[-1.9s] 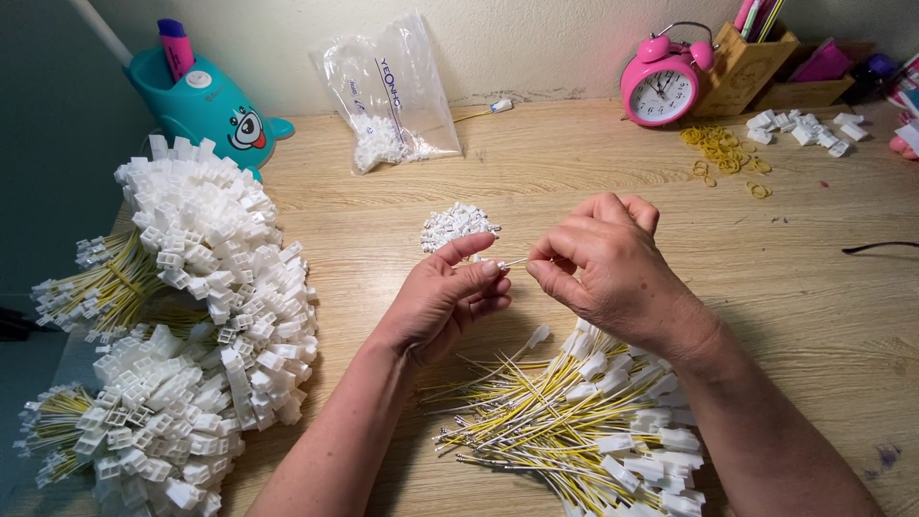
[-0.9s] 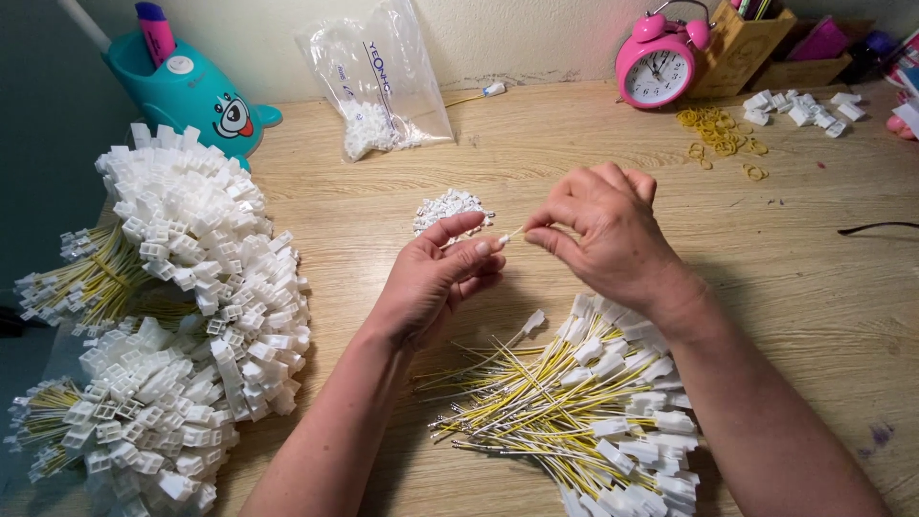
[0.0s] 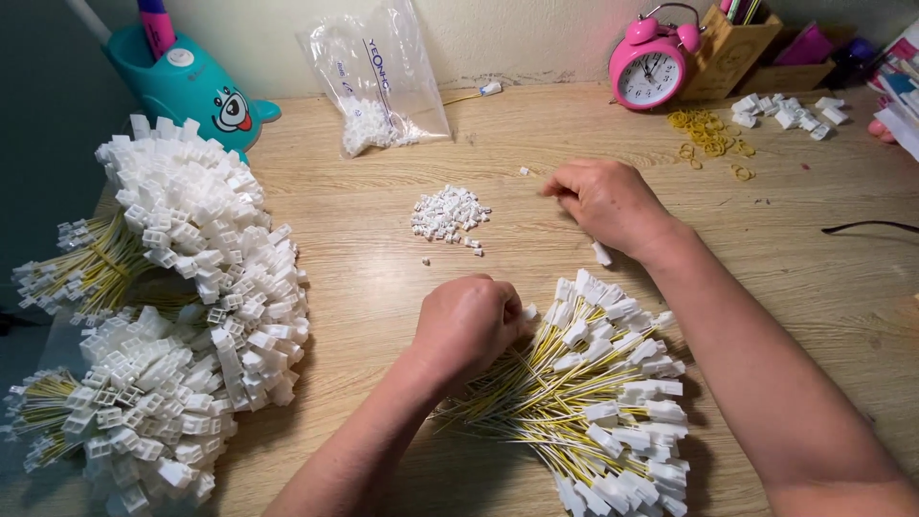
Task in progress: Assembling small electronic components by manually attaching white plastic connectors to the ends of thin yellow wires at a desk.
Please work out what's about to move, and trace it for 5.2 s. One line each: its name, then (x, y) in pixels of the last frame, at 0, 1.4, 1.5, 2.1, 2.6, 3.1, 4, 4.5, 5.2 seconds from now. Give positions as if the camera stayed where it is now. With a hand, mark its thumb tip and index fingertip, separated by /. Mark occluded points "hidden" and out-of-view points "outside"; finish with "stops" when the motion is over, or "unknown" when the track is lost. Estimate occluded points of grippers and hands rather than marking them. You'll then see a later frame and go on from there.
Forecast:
yellow and white wire pair with white plug: (517, 322) (520, 259) (529, 253) (551, 246) (550, 249) (524, 272) (537, 246) (529, 231) (529, 241)
left hand: (521, 327)/(511, 318) (491, 293)/(492, 287) (475, 313)/(475, 299) (483, 262)/(492, 259) (486, 260)/(494, 263) (510, 273)/(516, 268) (486, 203)/(482, 212) (500, 233)/(497, 225) (495, 241)/(497, 229)
right hand: (558, 199)/(550, 196) (583, 233)/(576, 232) (611, 222)/(605, 224) (643, 224)/(634, 225) (637, 229)/(628, 229) (522, 270)/(524, 274) (539, 250)/(541, 251) (535, 236)/(539, 243) (535, 251)/(539, 253)

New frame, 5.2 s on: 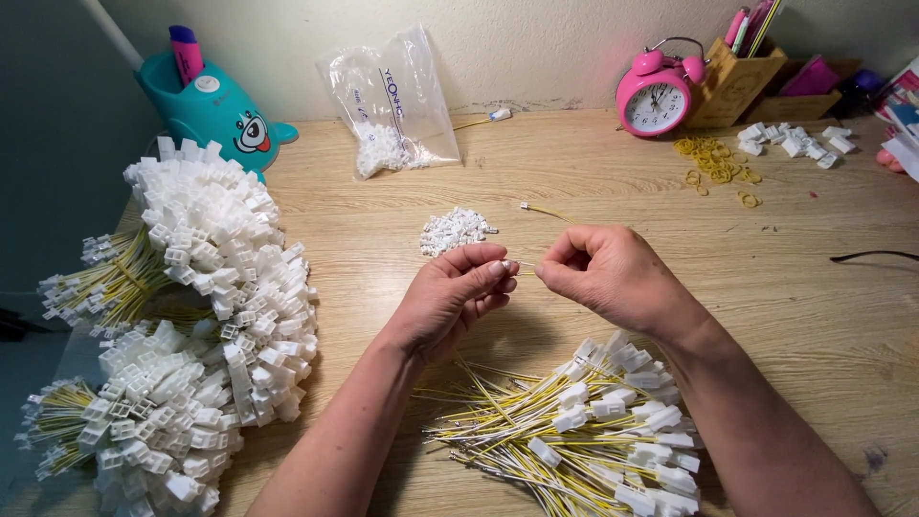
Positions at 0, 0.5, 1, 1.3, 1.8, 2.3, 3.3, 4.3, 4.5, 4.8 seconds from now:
yellow and white wire pair with white plug: (534, 266) (543, 272) (547, 274) (547, 274) (565, 273) (559, 273) (551, 274) (531, 270) stops
right hand: (540, 276)/(543, 278) (542, 280)/(546, 281) (545, 280)/(549, 280) (546, 281)/(552, 282) (545, 270)/(557, 280) (543, 268)/(556, 282) (536, 272)/(543, 282) (526, 269)/(527, 268) (521, 271)/(527, 271) (522, 263)/(533, 264)

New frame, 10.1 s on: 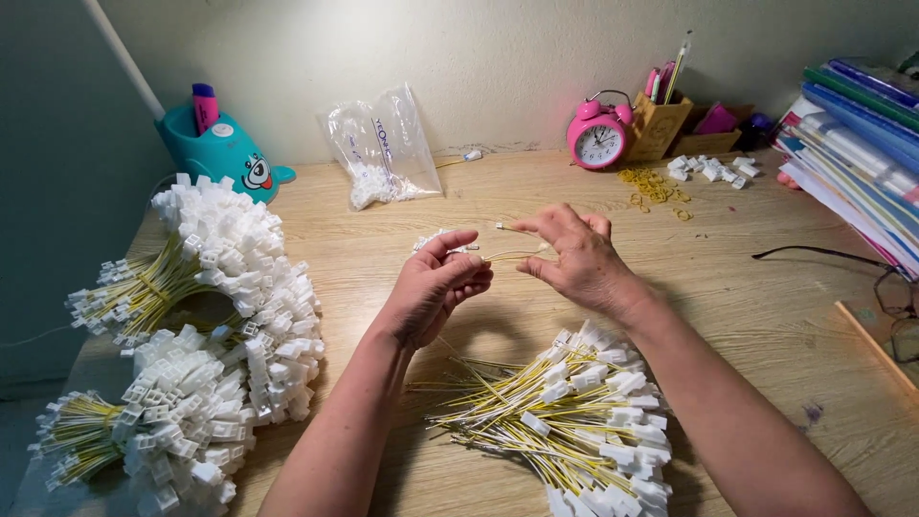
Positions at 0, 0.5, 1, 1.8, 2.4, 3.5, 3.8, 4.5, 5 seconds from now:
yellow and white wire pair with white plug: (517, 257) (536, 253) (534, 245) stops
yellow and white wire pair with white plug: hidden hidden (484, 376) (487, 378) (526, 382) (526, 236) (509, 238) (495, 271) (506, 276)
small white plastic connector: (484, 260) (473, 247) (495, 234) stops
left hand: (479, 262)/(474, 237) (471, 251)/(466, 234) (441, 327)/(455, 314) (424, 341)/(423, 345) (525, 417)/(511, 422) (517, 262)/(525, 238) (505, 251)/(502, 231) (492, 271)/(487, 280) (484, 276)/(484, 277)
right hand: (515, 260)/(516, 238) (561, 243)/(554, 254) (514, 372)/(524, 361) (543, 402)/(554, 391) (543, 388)/(562, 386) (544, 259)/(535, 245) (526, 236)/(526, 242) (538, 251)/(540, 233) (521, 281)/(521, 290)

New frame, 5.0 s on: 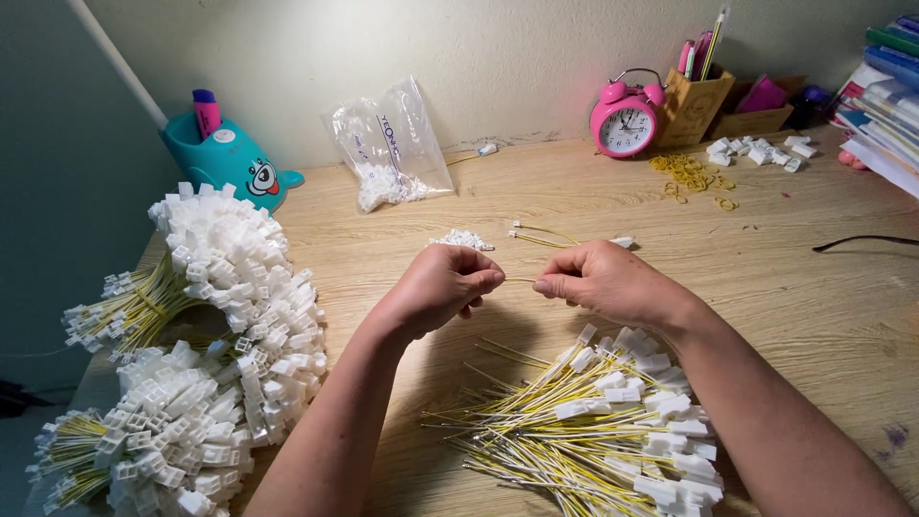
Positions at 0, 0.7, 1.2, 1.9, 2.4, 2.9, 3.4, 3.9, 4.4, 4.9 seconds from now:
yellow and white wire pair with white plug: (523, 280) (530, 280) (531, 276) (534, 264) stops
small white plastic connector: hidden hidden hidden (522, 265) (521, 266) (515, 261) (506, 256) (508, 252) (510, 256) (512, 262)
left hand: (499, 281)/(499, 282) (480, 289)/(482, 283) (491, 280)/(490, 274) (525, 265)/(522, 266) (526, 268)/(520, 264) (516, 257)/(514, 258) (503, 255)/(509, 246) (499, 255)/(503, 245) (503, 257)/(506, 246) (506, 263)/(504, 243)
right hand: (540, 286)/(540, 296) (538, 285)/(540, 289) (540, 280)/(542, 283) (543, 267)/(545, 274) (544, 258)/(545, 269) (539, 262)/(542, 276) (540, 261)/(539, 261) (536, 258)/(535, 264) (538, 260)/(537, 267) (541, 269)/(542, 274)

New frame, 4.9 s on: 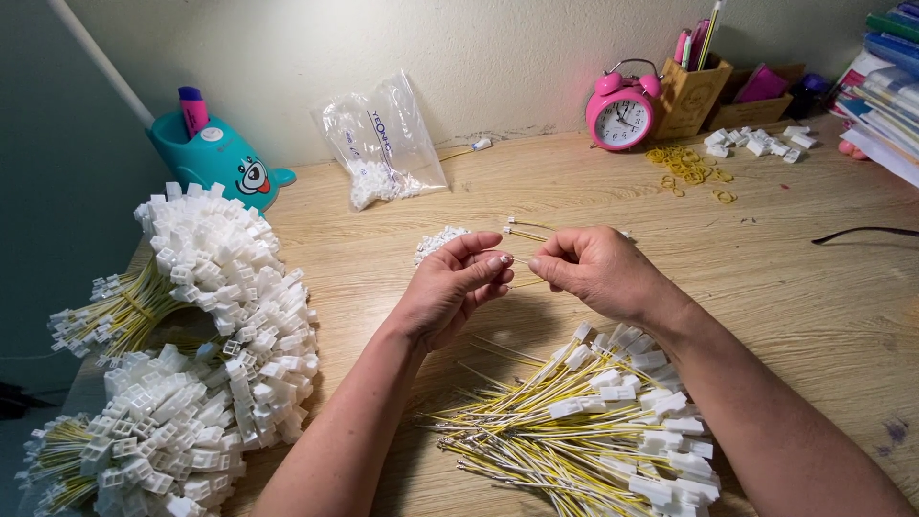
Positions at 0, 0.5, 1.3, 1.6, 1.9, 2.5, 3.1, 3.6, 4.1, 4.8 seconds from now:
left hand: (499, 260)/(498, 240) (507, 270)/(505, 248) (512, 274)/(509, 249) (510, 272)/(507, 246) (513, 271)/(509, 245) (501, 261)/(503, 250) (502, 261)/(504, 250) (502, 261)/(506, 251) (510, 262)/(513, 253) (502, 260)/(504, 246)
right hand: (535, 266)/(536, 272) (541, 271)/(544, 276) (539, 274)/(540, 280) (539, 275)/(537, 279) (539, 271)/(536, 272) (521, 263)/(519, 273) (537, 264)/(545, 271) (536, 256)/(550, 272) (542, 250)/(555, 263) (532, 255)/(543, 260)

